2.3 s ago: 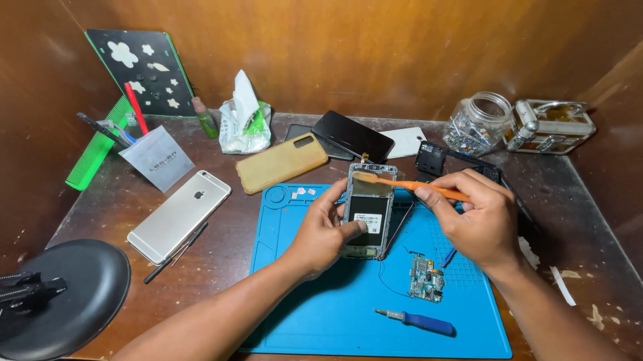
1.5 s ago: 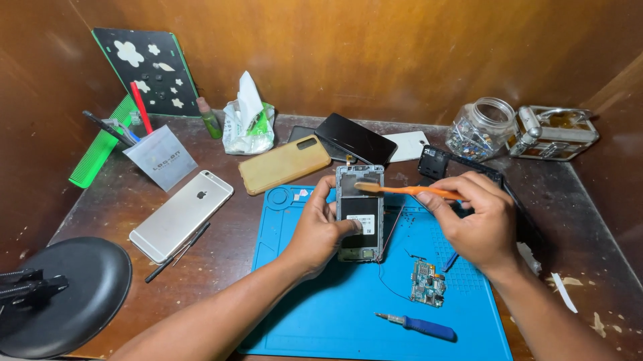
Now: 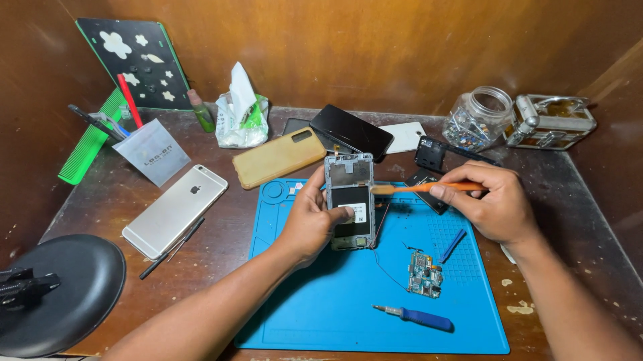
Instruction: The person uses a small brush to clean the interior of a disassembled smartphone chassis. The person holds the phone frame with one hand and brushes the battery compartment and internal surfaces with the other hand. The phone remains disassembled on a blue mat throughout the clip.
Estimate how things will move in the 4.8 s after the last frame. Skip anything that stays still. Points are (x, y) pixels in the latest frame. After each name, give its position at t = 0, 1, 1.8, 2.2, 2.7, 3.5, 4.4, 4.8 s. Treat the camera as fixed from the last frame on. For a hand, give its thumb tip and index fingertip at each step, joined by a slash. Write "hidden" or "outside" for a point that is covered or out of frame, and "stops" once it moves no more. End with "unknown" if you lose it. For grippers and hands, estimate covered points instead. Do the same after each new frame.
orange toothbrush: (428, 188) (426, 196) (445, 167) (478, 186) (444, 171) (435, 184) (428, 192) (433, 187)
right hand: (434, 191)/(434, 184) (435, 196)/(443, 195) (464, 180)/(464, 161) (504, 156)/(497, 158) (475, 155)/(471, 156) (458, 161)/(459, 157) (444, 168)/(445, 163) (453, 164)/(450, 160)

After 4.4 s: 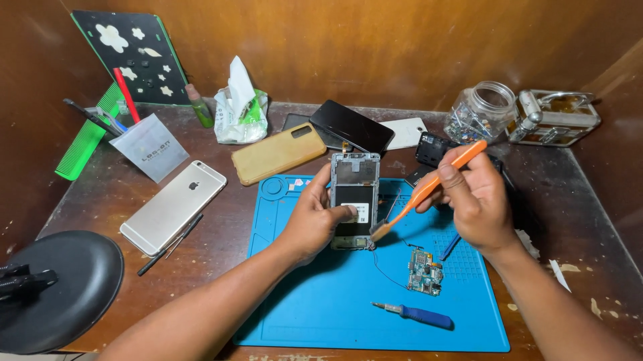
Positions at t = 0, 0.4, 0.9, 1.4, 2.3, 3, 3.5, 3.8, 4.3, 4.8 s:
disassembled smartphone chassis: (355, 202) (355, 202) (355, 200) (355, 201) (355, 202) (352, 205) (360, 211) (361, 210) (362, 207) (366, 210)
orange toothbrush: (428, 189) (433, 183) (427, 192) (429, 189) (418, 197) (401, 219) (406, 197) (407, 194) (397, 213) (402, 205)
left hand: (358, 215)/(358, 161) (360, 214)/(360, 160) (359, 213)/(360, 161) (358, 215)/(360, 162) (357, 210)/(356, 160) (351, 189)/(354, 152) (293, 163)/(361, 148) (291, 164)/(362, 148) (292, 163)/(363, 147) (295, 165)/(368, 150)
right hand: (445, 164)/(446, 159) (453, 160)/(451, 156) (443, 166)/(442, 162) (448, 164)/(444, 160) (437, 171)/(435, 167) (420, 194)/(418, 190) (431, 177)/(429, 173) (432, 172)/(432, 169) (414, 184)/(413, 180) (424, 177)/(423, 174)

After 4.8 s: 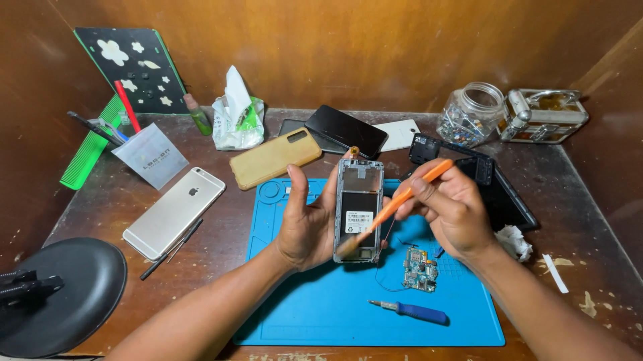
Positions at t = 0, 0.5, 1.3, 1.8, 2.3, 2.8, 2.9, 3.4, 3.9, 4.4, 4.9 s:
orange toothbrush: (395, 205) (400, 190) (410, 179) (407, 184) (416, 175) (425, 164) (409, 184) (424, 166) (424, 167) (430, 167) (430, 167)
left hand: (288, 169)/(359, 153) (285, 172)/(362, 156) (291, 177)/(368, 162) (292, 177)/(370, 164) stops
right hand: (414, 177)/(413, 174) (423, 168)/(421, 165) (442, 156)/(440, 156) (436, 159)/(434, 158) (448, 153)/(445, 153) (461, 148)/(458, 147) (438, 161)/(435, 161) (460, 148)/(459, 149) (459, 150)/(458, 150) (465, 150)/(464, 149) (468, 150)/(465, 149)

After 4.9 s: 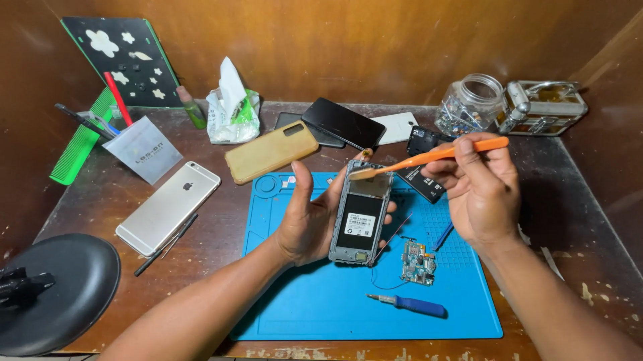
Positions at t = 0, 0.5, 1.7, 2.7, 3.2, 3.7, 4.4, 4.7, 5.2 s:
disassembled smartphone chassis: (361, 213) (358, 210) (351, 203) stops
orange toothbrush: (429, 157) (420, 179) (404, 157) (404, 179) (406, 173) (405, 174) (407, 168) stops
left hand: (293, 162)/(371, 154) (296, 160)/(380, 167) (296, 155)/(368, 155) stops
right hand: (468, 139)/(465, 139) (447, 172)/(456, 177) (413, 156)/(428, 160) (407, 174)/(425, 182) (410, 168)/(427, 179) (408, 168)/(428, 182) (413, 162)/(430, 178) stops

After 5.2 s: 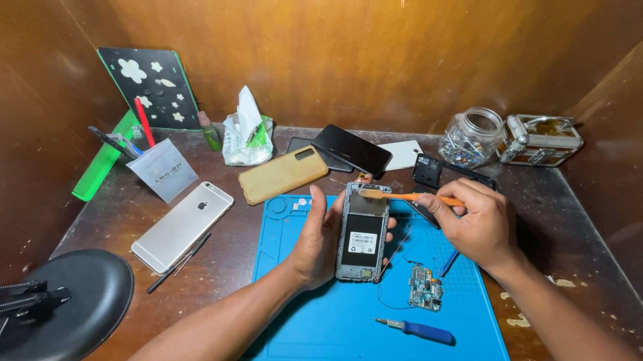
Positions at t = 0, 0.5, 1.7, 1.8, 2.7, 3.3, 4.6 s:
disassembled smartphone chassis: (364, 232) (363, 230) (355, 224) stops
orange toothbrush: (417, 197) (418, 202) (425, 204) (422, 214) (420, 215) (418, 219) (422, 206)
left hand: (315, 187)/(375, 182) (313, 187)/(375, 181) (305, 184)/(360, 181) (304, 184)/(361, 178) (316, 185)/(362, 187) (313, 181)/(356, 179) (316, 180)/(365, 185)
right hand: (420, 194)/(436, 207) (421, 196)/(436, 210) (429, 198)/(437, 215) (425, 211)/(437, 223) (425, 211)/(441, 216) (423, 211)/(440, 218) (428, 204)/(447, 207)

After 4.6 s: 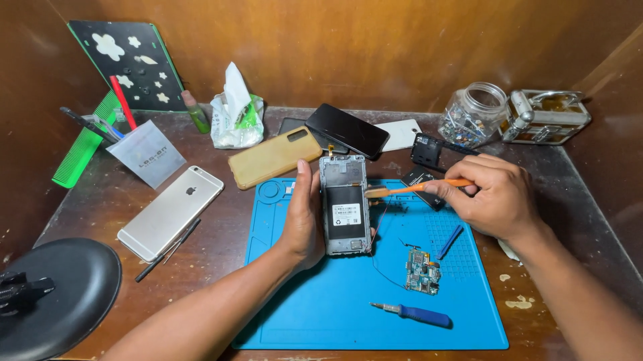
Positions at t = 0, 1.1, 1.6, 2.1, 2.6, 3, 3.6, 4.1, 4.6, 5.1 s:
orange toothbrush: (420, 188) (417, 205) (410, 211) (411, 214) (414, 205) (409, 206) (396, 217) (379, 231) (383, 231) (384, 220)
left hand: (306, 161)/(359, 166) (302, 163)/(358, 161) (296, 160)/(356, 157) (292, 161)/(352, 156) (296, 161)/(348, 154) (293, 162)/(348, 151) (290, 163)/(354, 152) (292, 162)/(353, 151) (293, 166)/(353, 151) (294, 171)/(361, 157)
right hand: (426, 185)/(445, 188) (421, 199)/(441, 201) (412, 204)/(430, 206) (410, 212)/(435, 206) (416, 203)/(441, 199) (411, 203)/(436, 202) (399, 213)/(425, 208) (381, 228)/(409, 222) (388, 226)/(413, 221) (390, 215)/(415, 215)

